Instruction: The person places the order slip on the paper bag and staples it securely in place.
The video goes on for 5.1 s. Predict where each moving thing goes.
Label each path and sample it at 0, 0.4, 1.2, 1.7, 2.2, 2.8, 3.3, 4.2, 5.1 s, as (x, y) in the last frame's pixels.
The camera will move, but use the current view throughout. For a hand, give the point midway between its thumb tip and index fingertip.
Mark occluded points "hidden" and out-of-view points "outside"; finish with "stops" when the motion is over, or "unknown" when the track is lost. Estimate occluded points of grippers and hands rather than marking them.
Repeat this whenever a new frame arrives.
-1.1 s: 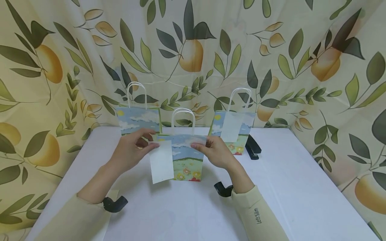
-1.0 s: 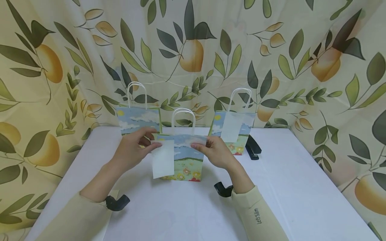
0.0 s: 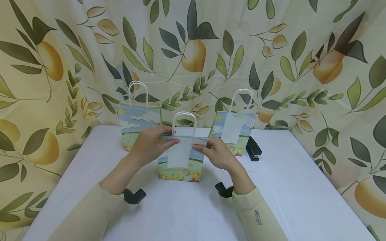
left hand: (184, 138) (185, 139) (184, 138) (184, 140) (187, 141) (186, 142) (187, 142) (186, 141) (183, 146)

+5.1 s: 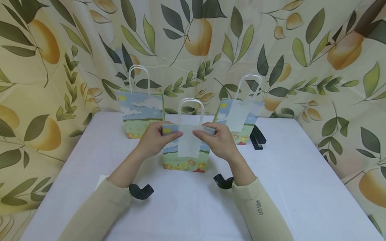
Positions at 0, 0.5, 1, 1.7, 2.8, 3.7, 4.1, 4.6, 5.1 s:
black stapler: (258, 138) (258, 138) (258, 138) (258, 138) (257, 139) (261, 136) (268, 125) (273, 112) (267, 109)
right hand: (201, 132) (201, 133) (217, 127) (267, 115) (268, 137) (272, 133) (279, 123) (280, 115) (266, 113)

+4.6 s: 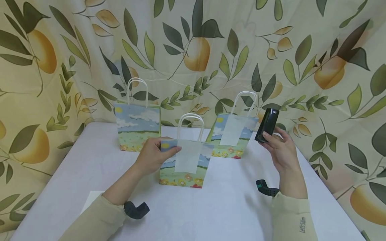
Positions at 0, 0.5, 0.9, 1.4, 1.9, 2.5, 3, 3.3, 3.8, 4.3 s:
black stapler: (267, 125) (263, 123) (250, 129) (233, 142) (221, 146) (213, 137) (207, 136) (204, 135) (196, 134) (195, 134)
right hand: (274, 128) (262, 126) (249, 133) (231, 147) (217, 150) (210, 140) (208, 132) (203, 140) (197, 142) (197, 142)

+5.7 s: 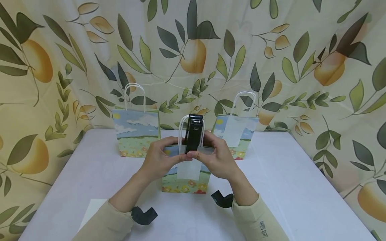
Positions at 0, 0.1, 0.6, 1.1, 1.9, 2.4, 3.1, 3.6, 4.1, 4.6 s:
black stapler: (194, 135) (194, 135) (194, 134) (193, 134) (196, 138) (203, 134) (224, 124) (244, 114) (253, 112) (261, 116)
left hand: (195, 149) (196, 149) (196, 149) (195, 149) (193, 145) (192, 145) stops
right hand: (197, 144) (197, 144) (196, 144) (195, 144) (198, 145) (205, 137) (221, 131) (243, 118) (256, 112) (265, 115)

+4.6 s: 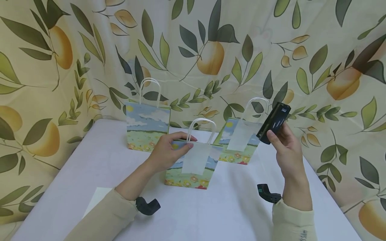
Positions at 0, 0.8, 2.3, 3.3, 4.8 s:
black stapler: (273, 123) (282, 132) (268, 150) (260, 158) (259, 160)
right hand: (278, 123) (289, 131) (272, 146) (265, 151) (266, 155)

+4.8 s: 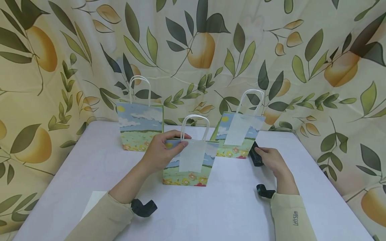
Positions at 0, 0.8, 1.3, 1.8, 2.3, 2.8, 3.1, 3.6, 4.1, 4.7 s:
white paper order slip: hidden (192, 156) (193, 156) (192, 155) (192, 157) (191, 156) (191, 156) (190, 155) (190, 154) (191, 145)
landscape-print paper bag with white handles: hidden (189, 163) (189, 162) (189, 162) (189, 163) (189, 162) (189, 162) (188, 162) (188, 161) (188, 152)
right hand: (264, 148) (267, 149) (274, 140) (265, 135) (246, 141) (224, 154) (216, 164) (211, 169) (208, 171) (210, 162)

